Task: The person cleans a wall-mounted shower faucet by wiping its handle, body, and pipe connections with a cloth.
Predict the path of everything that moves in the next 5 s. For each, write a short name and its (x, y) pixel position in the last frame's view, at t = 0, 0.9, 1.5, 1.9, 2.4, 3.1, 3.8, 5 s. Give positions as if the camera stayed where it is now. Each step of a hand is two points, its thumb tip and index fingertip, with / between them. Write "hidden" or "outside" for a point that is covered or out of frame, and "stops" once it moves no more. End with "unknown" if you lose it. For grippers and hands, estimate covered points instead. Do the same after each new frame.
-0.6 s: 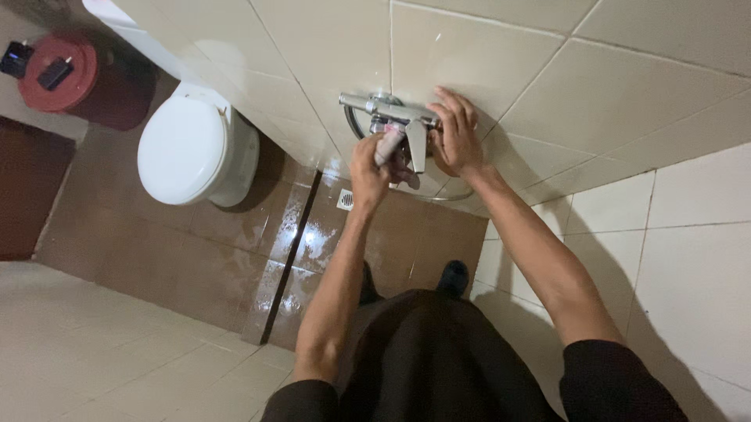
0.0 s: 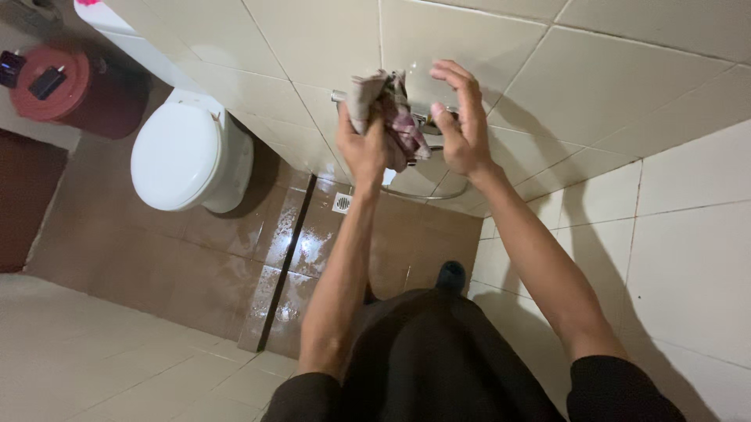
pink and grey patterned cloth: (390, 115) (415, 139) (412, 134) (413, 130) (415, 136) (413, 125) (403, 156) (430, 143)
left hand: (377, 110)/(370, 94) (412, 151)/(409, 121) (405, 142)/(401, 117) (409, 137)/(401, 109) (411, 150)/(402, 121) (403, 131)/(397, 107) (403, 173)/(394, 140) (394, 173)/(373, 137)
right hand: (438, 109)/(436, 75) (428, 143)/(421, 126) (424, 136)/(420, 117) (422, 135)/(422, 112) (425, 148)/(423, 126) (421, 129)/(420, 111) (420, 168)/(416, 143) (422, 166)/(442, 126)

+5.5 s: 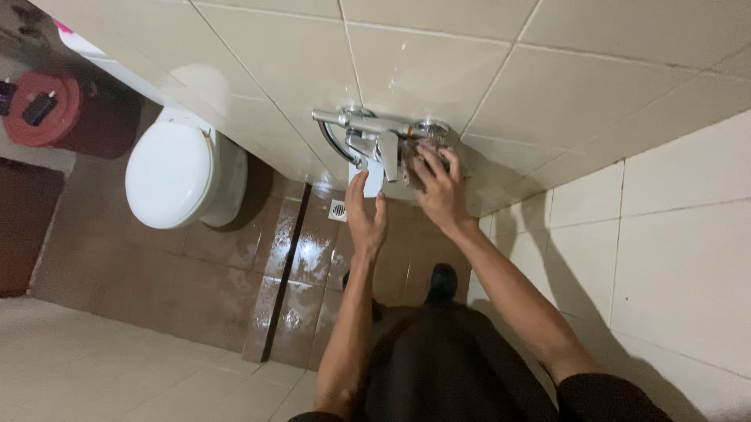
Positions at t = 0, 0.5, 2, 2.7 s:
pink and grey patterned cloth: (420, 162) (443, 148) (444, 142) (449, 151)
left hand: (378, 193)/(364, 171) (415, 201)/(421, 191) (436, 155)/(445, 134) (429, 150)/(441, 132)
right hand: (415, 182)/(415, 157) (436, 164)/(447, 134) (441, 145)/(454, 131) (443, 164)/(454, 145)

